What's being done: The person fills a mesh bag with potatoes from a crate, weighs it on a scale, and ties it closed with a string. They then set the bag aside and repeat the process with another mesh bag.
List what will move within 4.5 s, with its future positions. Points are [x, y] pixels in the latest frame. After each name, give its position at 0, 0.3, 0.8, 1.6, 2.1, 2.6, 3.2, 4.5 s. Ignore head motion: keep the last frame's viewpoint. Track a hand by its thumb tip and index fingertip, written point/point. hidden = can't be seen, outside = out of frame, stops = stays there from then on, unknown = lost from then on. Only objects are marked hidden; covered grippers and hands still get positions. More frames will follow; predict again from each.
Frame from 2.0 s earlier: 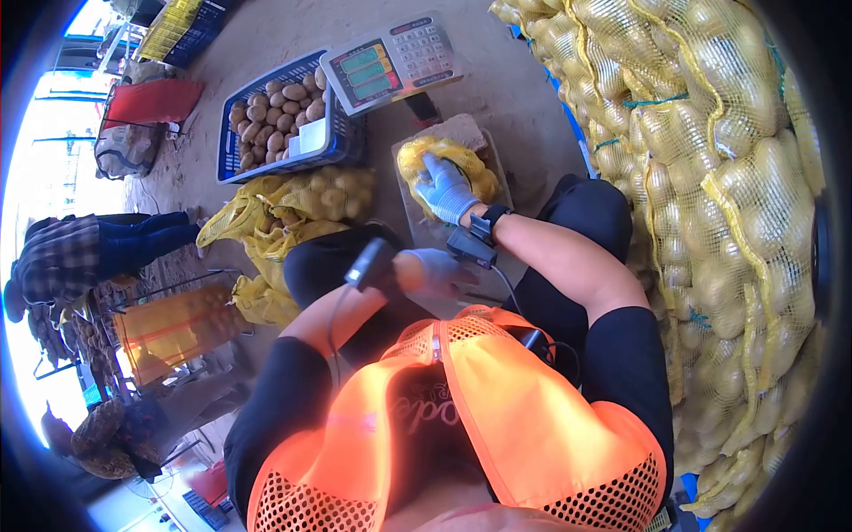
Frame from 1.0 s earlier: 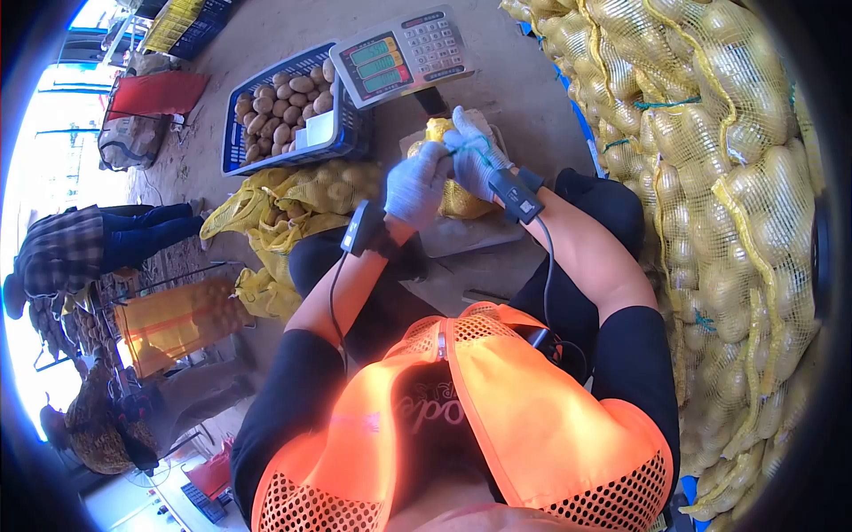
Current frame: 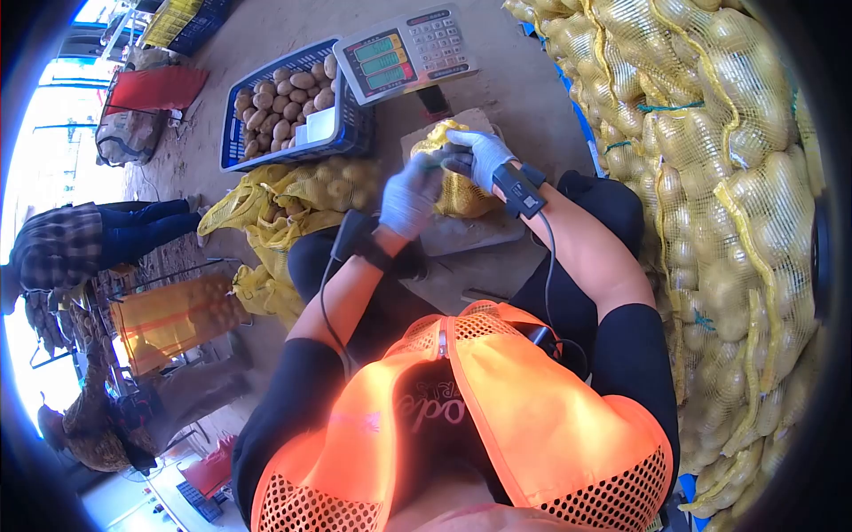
yellow mesh bag of potatoes: [455, 180] [453, 185] [456, 179] [452, 178] [444, 174] [438, 212] hidden hidden
left hand: [437, 167]/[435, 165] [449, 123]/[449, 109] [444, 167]/[443, 165] [442, 156]/[447, 162] [454, 198]/[451, 212] [404, 205]/[432, 191] unknown
right hand: [452, 127]/[445, 133] [446, 138]/[443, 153] [449, 146]/[449, 136] [442, 143]/[442, 143] [441, 144]/[446, 137] [418, 206]/[417, 191] unknown

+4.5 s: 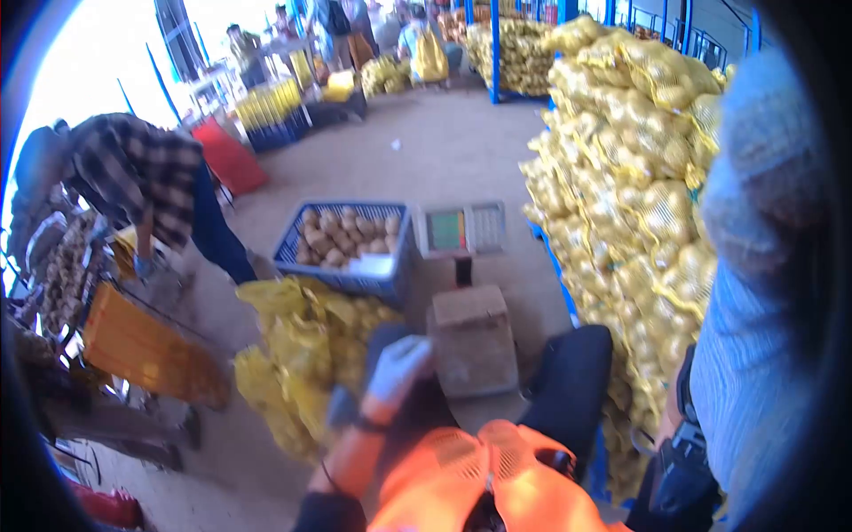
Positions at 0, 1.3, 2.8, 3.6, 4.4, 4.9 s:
yellow mesh bag of potatoes: hidden [337, 417] [475, 317] [486, 293] [477, 299] [480, 292]
left hand: [428, 348]/[435, 350] [303, 386]/[302, 381] [478, 289]/[474, 277] [490, 293]/[493, 285] [468, 286]/[455, 275] [475, 296]/[465, 277]

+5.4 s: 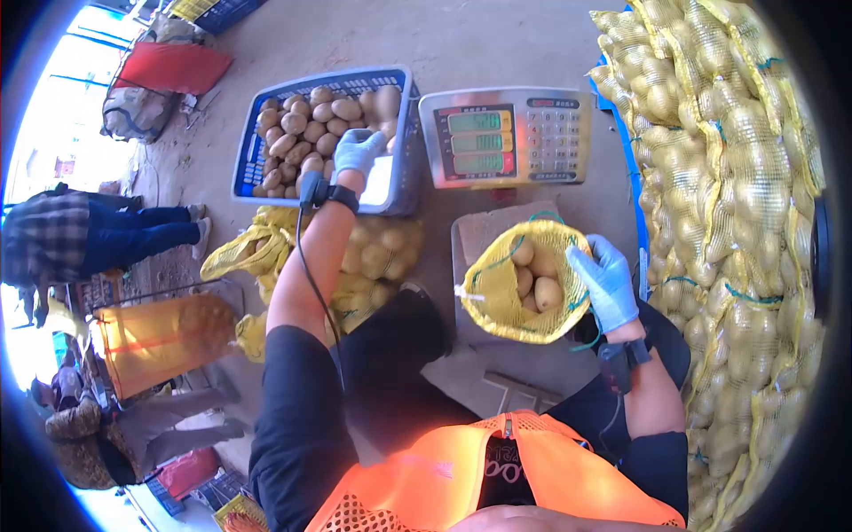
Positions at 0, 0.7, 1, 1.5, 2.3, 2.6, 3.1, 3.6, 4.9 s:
yellow mesh bag of potatoes: [526, 282] [522, 274] [529, 278] [530, 284] [534, 271] [535, 276] [557, 305] [555, 300] [531, 269]
pair of large potatoes: hidden hidden hidden hidden [356, 102] [342, 149] [517, 266] [536, 272] [536, 272]
left hand: [384, 134]/[376, 135] [381, 118]/[363, 95] [382, 113]/[362, 107] [388, 118]/[354, 115] [375, 100]/[367, 100] [325, 120]/[368, 115] [535, 281]/[545, 272] [548, 306]/[539, 273] [379, 153]/[366, 146]
right hand: [569, 252]/[570, 251] [572, 246]/[574, 231] [566, 268]/[574, 240] [569, 276]/[575, 258] [574, 253]/[586, 225] [577, 285]/[585, 258] [601, 271]/[592, 262] [603, 265]/[594, 259] [585, 262]/[579, 250]

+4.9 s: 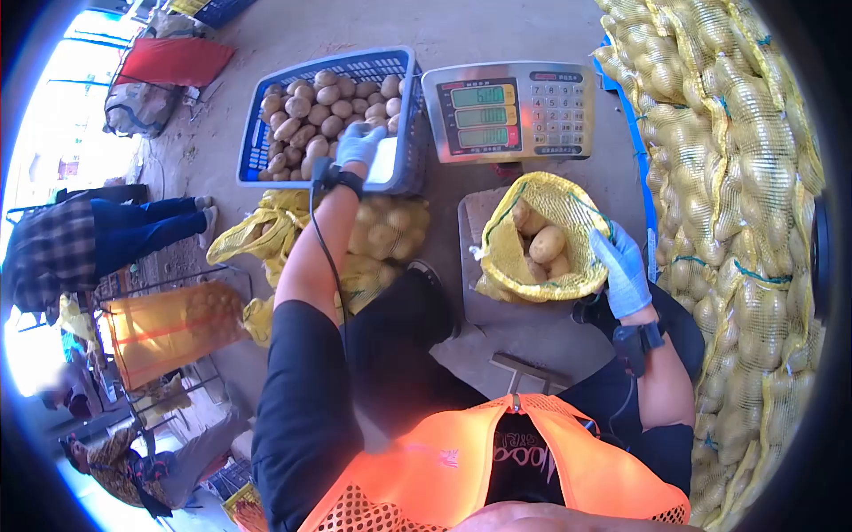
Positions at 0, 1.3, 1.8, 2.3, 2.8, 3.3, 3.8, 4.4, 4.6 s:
yellow mesh bag of potatoes: [539, 242] [570, 280] [555, 267] [525, 280] [551, 283] [529, 257] [528, 242] [532, 242] [536, 242]
white paper label: hidden hidden hidden hidden hidden [373, 144] [373, 144] [365, 150] [338, 132]
left hand: [384, 132]/[371, 126] [558, 263]/[557, 241] [552, 246]/[560, 236] [476, 238]/[434, 205] [488, 296]/[490, 286] [404, 167]/[400, 166] [332, 145]/[312, 138] [350, 139]/[343, 137] [330, 132]/[327, 133]
right hand: [593, 235]/[586, 223] [624, 242]/[612, 251] [596, 238]/[602, 232] [570, 248]/[604, 210] [617, 241]/[610, 238] [598, 254]/[600, 260] [595, 231]/[590, 223] [597, 236]/[593, 234] [596, 240]/[592, 237]

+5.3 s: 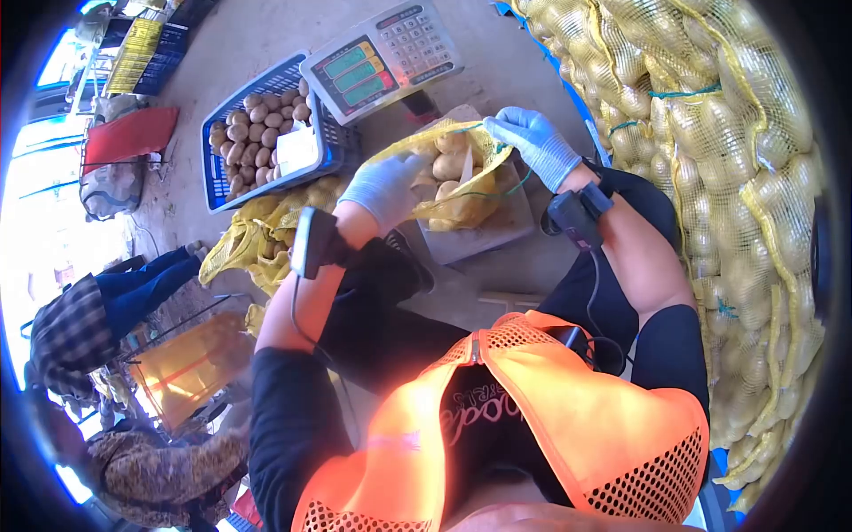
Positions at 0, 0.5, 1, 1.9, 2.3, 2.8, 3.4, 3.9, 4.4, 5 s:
yellow mesh bag of potatoes: [455, 180] [436, 160] [433, 162] [457, 197] [487, 277] [461, 216] [456, 181] [466, 184] [480, 210] [456, 201]
left hand: [424, 188]/[428, 165] [336, 130]/[340, 127] [326, 130]/[331, 126] [512, 154]/[493, 113] [351, 151]/[375, 212] [342, 129]/[344, 129] [497, 242]/[502, 228] [484, 172]/[483, 160] [425, 190]/[425, 204] [415, 139]/[422, 145]
right hand: [486, 123]/[488, 133] [470, 100]/[479, 101] [490, 81]/[488, 93] [541, 107]/[557, 103] [507, 212]/[528, 111] [446, 176]/[438, 179] [429, 184]/[431, 168] [427, 217]/[420, 207] [454, 142]/[441, 155] [449, 191]/[435, 143]

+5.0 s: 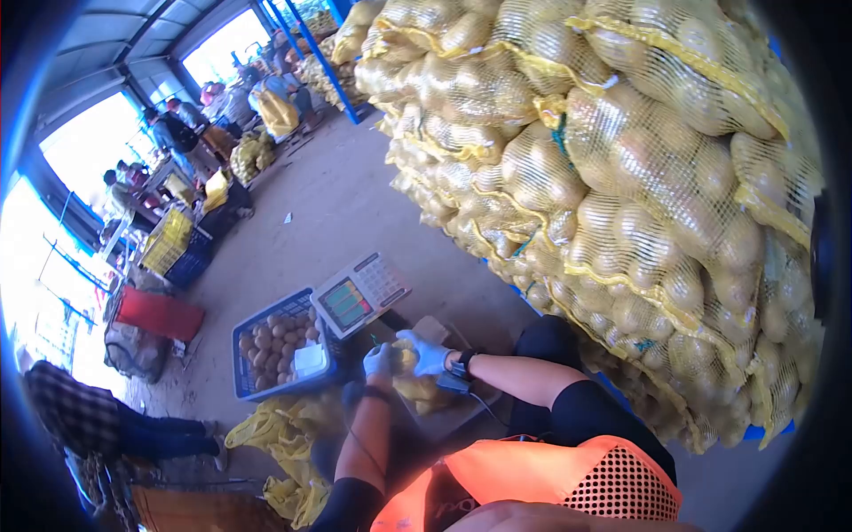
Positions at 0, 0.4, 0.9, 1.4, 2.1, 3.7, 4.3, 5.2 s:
yellow mesh bag of potatoes: hidden hidden hidden hidden [313, 507] [313, 507] [313, 507] [349, 503]
left hand: [386, 341]/[392, 345] [369, 373]/[375, 377] [398, 337]/[390, 336] [403, 364]/[404, 366] [399, 349]/[411, 355] unknown
right hand: [412, 370]/[397, 340] [402, 344]/[410, 347] [403, 345]/[402, 350] [402, 339]/[405, 344] [405, 337]/[401, 350] unknown

